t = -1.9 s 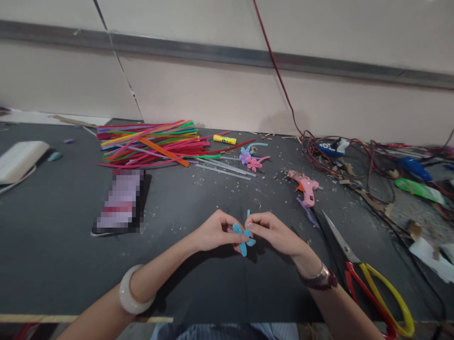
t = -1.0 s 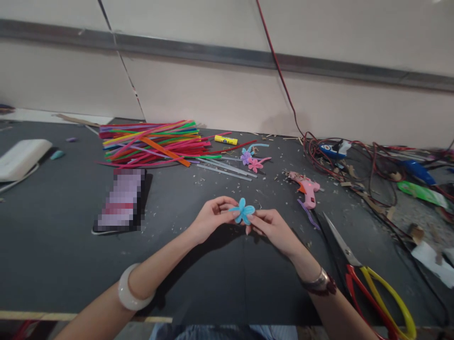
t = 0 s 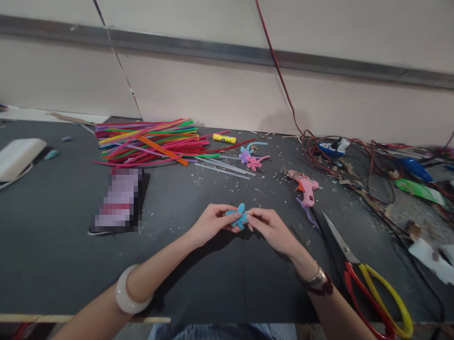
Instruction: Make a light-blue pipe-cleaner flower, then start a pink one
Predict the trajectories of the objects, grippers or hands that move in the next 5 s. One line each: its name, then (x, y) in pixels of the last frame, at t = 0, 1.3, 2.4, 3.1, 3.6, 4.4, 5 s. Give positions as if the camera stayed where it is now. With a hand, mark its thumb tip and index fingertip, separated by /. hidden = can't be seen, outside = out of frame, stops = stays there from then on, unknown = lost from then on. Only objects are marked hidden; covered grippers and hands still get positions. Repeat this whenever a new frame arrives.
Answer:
left hand: (242, 215)/(245, 217) (243, 216)/(244, 218) (240, 215)/(240, 206) (242, 219)/(242, 216) (243, 223)/(244, 221) (241, 222)/(239, 224) (236, 211)/(240, 206)
right hand: (247, 216)/(247, 229) (247, 219)/(244, 226) (247, 222)/(243, 221) (250, 217)/(250, 215) (248, 223)/(246, 233) (248, 217)/(249, 223) (250, 211)/(248, 218)

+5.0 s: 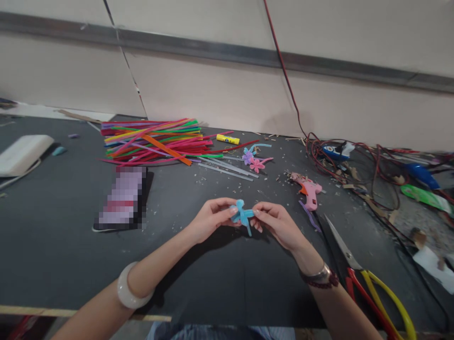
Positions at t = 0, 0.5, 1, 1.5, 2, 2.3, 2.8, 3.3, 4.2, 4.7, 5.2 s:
light-blue pipe-cleaner flower: (241, 213) (239, 207) (239, 203) (241, 203) (240, 203) (239, 205) (239, 207) (240, 209) stops
left hand: (239, 213)/(242, 207) (237, 212)/(237, 198) (237, 214)/(237, 194) (240, 214)/(239, 205) (242, 216)/(240, 204) (239, 216)/(239, 205) (238, 216)/(239, 205) (239, 209)/(240, 203) (240, 214)/(241, 210) (241, 214)/(243, 211) (242, 216)/(245, 215)
right hand: (253, 213)/(250, 220) (251, 219)/(249, 221) (249, 216)/(248, 213) (248, 214)/(247, 214) (245, 214)/(242, 214) (246, 215)/(240, 214) (245, 215)/(241, 218) (243, 222)/(238, 222) (246, 216)/(244, 219) (245, 217)/(244, 220) (243, 220)/(239, 225)

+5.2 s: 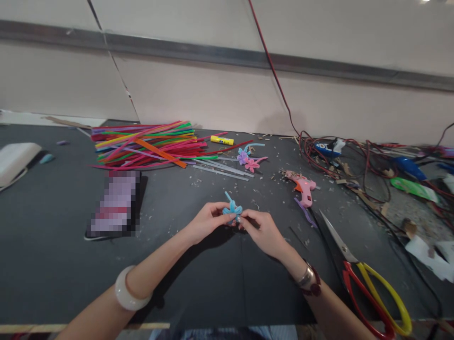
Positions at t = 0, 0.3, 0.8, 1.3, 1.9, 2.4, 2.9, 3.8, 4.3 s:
light-blue pipe-cleaner flower: (233, 212) (234, 214) (234, 214) (235, 218) (238, 225) (234, 215) (230, 214) (250, 211) (243, 220)
left hand: (238, 216)/(241, 215) (237, 218)/(239, 218) (238, 217)/(240, 216) (238, 218)/(239, 217) (242, 227)/(240, 229) (234, 216)/(234, 216) (230, 212)/(230, 216) (236, 216)/(241, 202) (233, 211)/(238, 205)
right hand: (240, 220)/(235, 226) (239, 219)/(235, 226) (247, 211)/(242, 215) (243, 215)/(242, 224) (241, 217)/(243, 228) (244, 218)/(235, 217) (241, 219)/(237, 225) (251, 215)/(245, 214) (248, 220)/(240, 217)

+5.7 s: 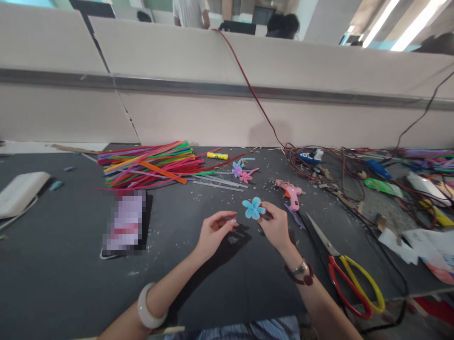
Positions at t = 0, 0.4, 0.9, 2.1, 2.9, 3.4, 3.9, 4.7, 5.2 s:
light-blue pipe-cleaner flower: (253, 208) (241, 218) (239, 219) (243, 215) (240, 220) (242, 224) (242, 225) (242, 231) (242, 230)
left hand: (234, 221)/(236, 215) (235, 223)/(234, 212) (233, 221)/(234, 211) (230, 218)/(232, 206) (235, 224)/(232, 229) (235, 226)/(232, 231) (235, 226)/(233, 230) (236, 227)/(237, 227) (235, 225)/(236, 221)
right hand: (256, 214)/(253, 212) (244, 226)/(242, 212) (242, 229)/(242, 213) (244, 220)/(242, 226) (243, 224)/(242, 232) (244, 225)/(242, 234) (242, 227)/(241, 236) (242, 233)/(239, 239) (242, 232)/(237, 235)

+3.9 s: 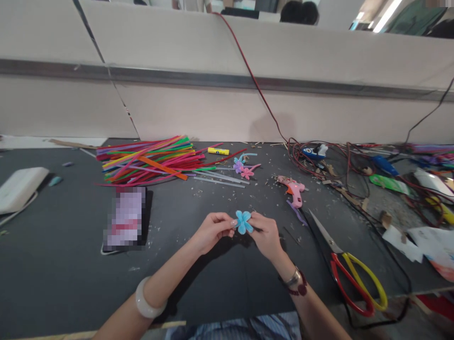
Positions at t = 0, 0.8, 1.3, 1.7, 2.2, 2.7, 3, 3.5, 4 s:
left hand: (236, 223)/(234, 227) (237, 225)/(238, 224) (236, 222)/(237, 218) (240, 226)/(240, 227) (240, 225)/(240, 229) (245, 231)/(248, 236) (246, 231)/(248, 237) (238, 222)/(240, 219) (237, 220)/(239, 221)
right hand: (243, 225)/(242, 233) (243, 230)/(240, 236) (243, 229)/(238, 232) (250, 222)/(245, 221) (246, 224)/(241, 226) (249, 222)/(247, 226) stops

